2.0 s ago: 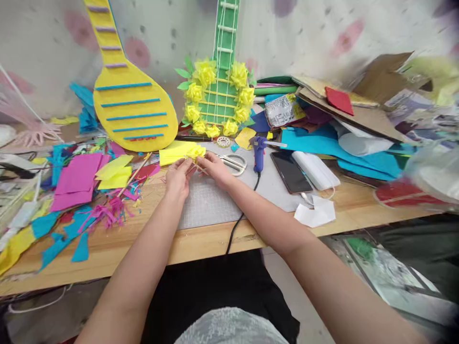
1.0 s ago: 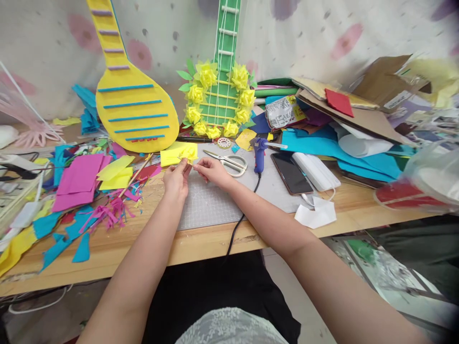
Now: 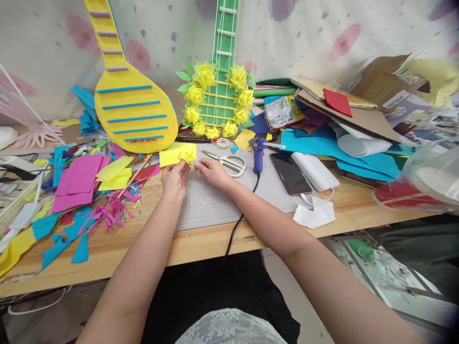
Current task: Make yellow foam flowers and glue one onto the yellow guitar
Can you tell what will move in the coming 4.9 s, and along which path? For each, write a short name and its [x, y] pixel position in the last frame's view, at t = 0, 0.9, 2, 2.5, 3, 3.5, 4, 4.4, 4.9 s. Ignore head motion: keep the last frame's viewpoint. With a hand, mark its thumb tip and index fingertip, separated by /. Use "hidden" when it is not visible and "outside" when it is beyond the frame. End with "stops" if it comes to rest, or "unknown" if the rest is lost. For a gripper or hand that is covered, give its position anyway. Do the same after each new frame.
yellow foam flower: [187, 156] [189, 154] [184, 155] [182, 157] [184, 156] [184, 156] [184, 158] [183, 157] [176, 155]
thin wooden stick: [194, 165] [201, 162] [197, 165] [193, 167] [192, 167] [193, 165] [191, 167] [192, 168] [199, 150]
left hand: [184, 161]/[176, 163] [186, 161]/[181, 161] [181, 160]/[176, 160] [180, 161]/[171, 161] [180, 162]/[174, 160] [183, 162]/[173, 162] [184, 163]/[171, 164] [181, 161]/[175, 160] [171, 160]/[169, 157]
right hand: [193, 163]/[195, 171] [198, 161]/[196, 162] [195, 165]/[196, 170] [193, 168]/[194, 170] [194, 167]/[191, 169] [194, 165]/[192, 168] [190, 170]/[192, 174] [191, 171]/[193, 172] [202, 157]/[204, 161]

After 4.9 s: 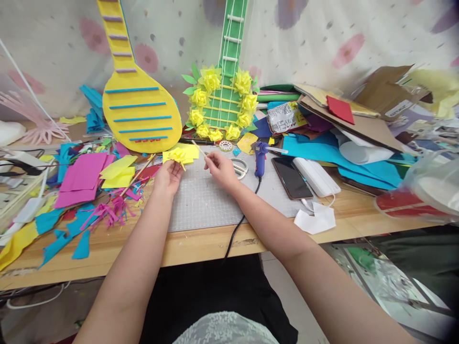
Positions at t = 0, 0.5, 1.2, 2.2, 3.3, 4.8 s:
yellow foam flower: [179, 156] [197, 165] [203, 162] [207, 157] [206, 159] [195, 161]
thin wooden stick: [202, 152] [213, 150] [217, 154] hidden hidden [208, 166]
left hand: [174, 160]/[172, 158] [194, 165]/[185, 163] [194, 162]/[188, 162] [203, 165]/[196, 163] [205, 168]/[196, 165] [198, 167]/[194, 163]
right hand: [205, 159]/[206, 163] [204, 163]/[214, 161] [204, 162]/[217, 160] [209, 157]/[221, 158] [206, 160]/[219, 158] [201, 167]/[213, 161]

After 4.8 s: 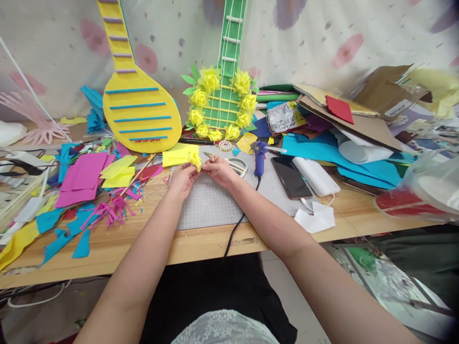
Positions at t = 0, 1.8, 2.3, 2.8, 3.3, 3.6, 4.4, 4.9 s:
yellow foam flower: [195, 161] [198, 155] [188, 152] [196, 150] [194, 151] [193, 151] [192, 152] [185, 154]
thin wooden stick: [207, 165] [204, 165] [198, 160] [199, 160] [197, 162] [197, 163] stops
left hand: [198, 167]/[194, 162] [193, 160]/[192, 160] [186, 157]/[183, 160] [195, 162]/[192, 153] [192, 159]/[186, 149] [195, 162]/[185, 150] [191, 160]/[184, 158] [187, 160]/[175, 158]
right hand: [200, 167]/[213, 161] [200, 166]/[213, 161] [200, 159]/[205, 166] [201, 159]/[207, 166] [200, 160]/[206, 170] [200, 159]/[206, 170] [197, 163]/[201, 175] [196, 167]/[200, 169]

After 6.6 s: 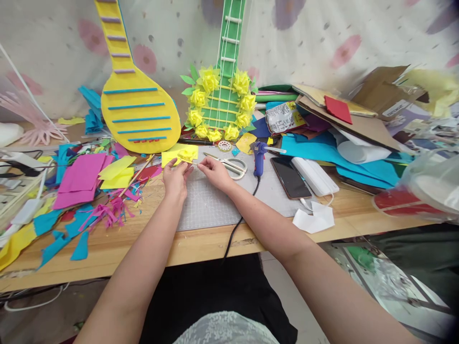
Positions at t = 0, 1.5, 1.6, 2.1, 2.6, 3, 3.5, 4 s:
left hand: [187, 164]/[176, 159] [186, 163]/[178, 163] [186, 163]/[180, 163] [186, 163]/[183, 162] [188, 163]/[183, 163] [191, 162]/[184, 163] [185, 162]/[180, 161] [184, 162]/[178, 164]
right hand: [197, 165]/[200, 169] [194, 165]/[193, 173] [194, 165]/[191, 167] [195, 166]/[187, 165] [196, 165]/[189, 164] [195, 168]/[188, 165] [195, 168]/[195, 170] [197, 167]/[197, 171]

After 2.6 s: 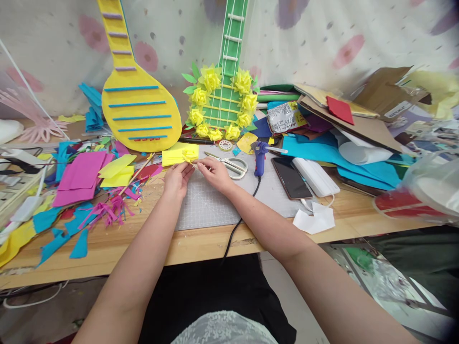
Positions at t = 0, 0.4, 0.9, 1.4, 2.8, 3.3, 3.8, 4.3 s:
left hand: [188, 162]/[183, 162] [192, 162]/[185, 162] [186, 161]/[181, 160] [185, 161]/[178, 163] [188, 163]/[171, 161] stops
right hand: [197, 164]/[190, 163] [196, 167]/[188, 164] [196, 168]/[196, 169] [198, 166]/[197, 170] [197, 166]/[195, 172] stops

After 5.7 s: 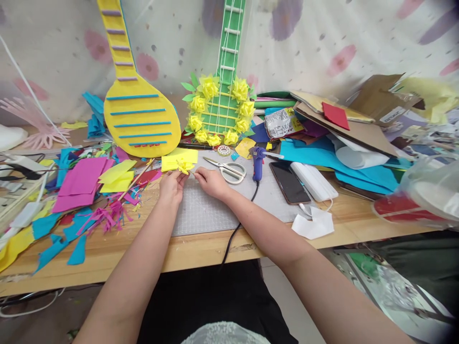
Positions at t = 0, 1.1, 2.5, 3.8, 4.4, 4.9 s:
yellow foam flower: [184, 165] [184, 164] [173, 160] [194, 176] [189, 174] [185, 176]
thin wooden stick: [193, 173] [192, 172] [200, 171] [206, 164] [207, 157] [209, 158]
left hand: [183, 169]/[178, 166] [186, 170]/[177, 168] [170, 167]/[167, 164] [188, 174]/[177, 162] [193, 180]/[183, 164] [172, 170]/[167, 166]
right hand: [194, 174]/[194, 178] [194, 173]/[192, 179] [197, 171]/[199, 174] [211, 162]/[211, 166] [211, 160]/[210, 162] [214, 161]/[212, 158]

